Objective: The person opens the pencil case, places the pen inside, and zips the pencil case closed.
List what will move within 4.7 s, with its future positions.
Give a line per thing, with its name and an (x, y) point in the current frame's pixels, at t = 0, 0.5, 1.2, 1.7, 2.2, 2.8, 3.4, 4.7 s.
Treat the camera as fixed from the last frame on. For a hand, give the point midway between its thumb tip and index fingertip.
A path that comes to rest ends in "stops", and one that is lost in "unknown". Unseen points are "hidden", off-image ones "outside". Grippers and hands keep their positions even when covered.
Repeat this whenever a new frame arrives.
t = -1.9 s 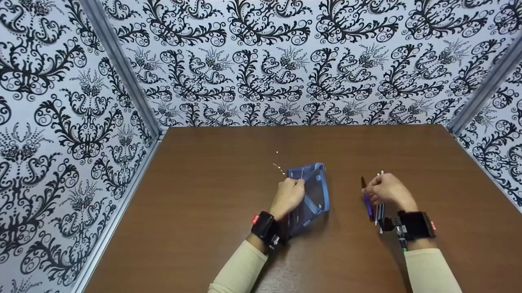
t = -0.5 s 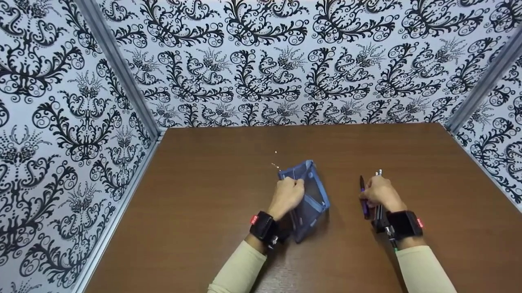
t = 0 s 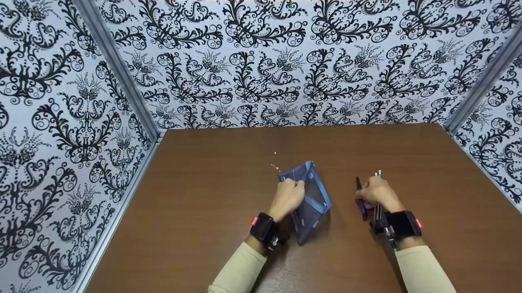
purple and black pen: (361, 199) (353, 190) (345, 183) (339, 181) (331, 182) (325, 186) (323, 188) hidden
right hand: (364, 198) (353, 188) (349, 181) (343, 180) (335, 182) (328, 187) (325, 190) (324, 192)

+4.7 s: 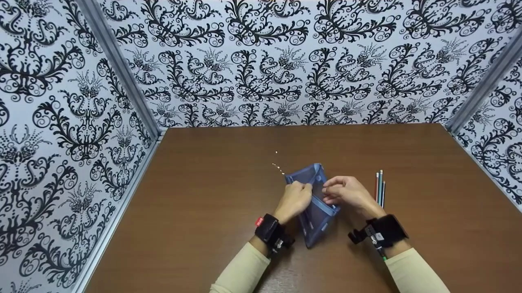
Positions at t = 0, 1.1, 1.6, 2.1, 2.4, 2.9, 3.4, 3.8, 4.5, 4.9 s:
right hand: (326, 192) (336, 189) (363, 189) (384, 191) (386, 194) (386, 201) (386, 207) (388, 204) (382, 199) (376, 198)

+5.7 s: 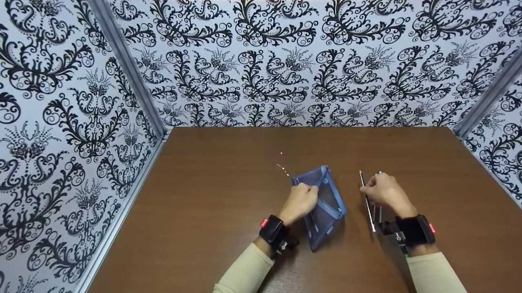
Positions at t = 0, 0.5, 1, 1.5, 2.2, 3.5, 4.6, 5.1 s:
black striped pencil: (367, 201) (356, 194) (353, 190) (351, 186) (352, 178) (339, 184) (326, 197) (325, 199)
right hand: (365, 194) (355, 187) (351, 183) (352, 178) (356, 171) (344, 179) (332, 188) (333, 193)

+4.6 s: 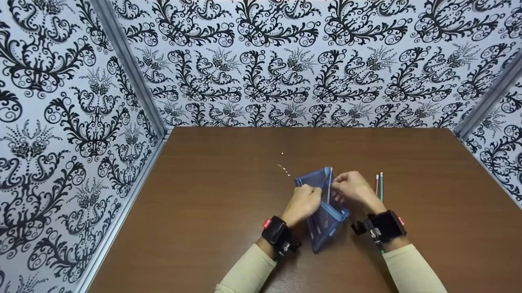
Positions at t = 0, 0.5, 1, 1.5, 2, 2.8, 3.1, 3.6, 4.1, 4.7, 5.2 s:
right hand: (334, 188) (334, 193) (334, 194) (334, 195) (334, 194) (333, 196) (337, 191) (341, 193) (347, 193) (367, 195) (377, 195)

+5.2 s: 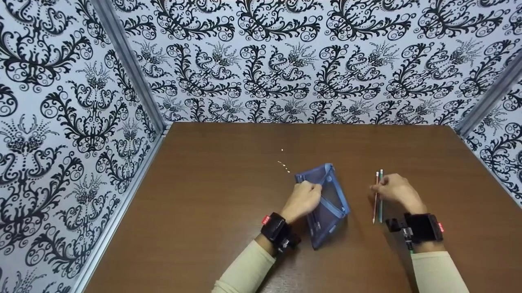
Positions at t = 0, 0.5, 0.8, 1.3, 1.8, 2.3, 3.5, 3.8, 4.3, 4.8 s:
red striped pencil: (375, 198) (375, 198) (375, 198) (375, 197) (373, 197) (371, 194) (372, 175) (373, 171) (375, 166) (373, 164)
right hand: (377, 193) (380, 196) (379, 199) (377, 201) (375, 204) (371, 199) (374, 179) (375, 176) (377, 172) (374, 169)

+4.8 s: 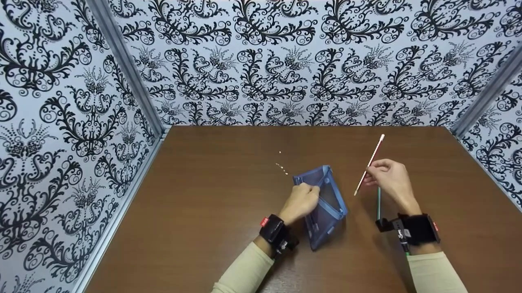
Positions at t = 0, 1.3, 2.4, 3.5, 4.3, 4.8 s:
red striped pencil: (369, 165) (350, 173) (336, 186) (329, 194) hidden hidden
right hand: (370, 170) (351, 178) (340, 193) (333, 203) (338, 195) (359, 185)

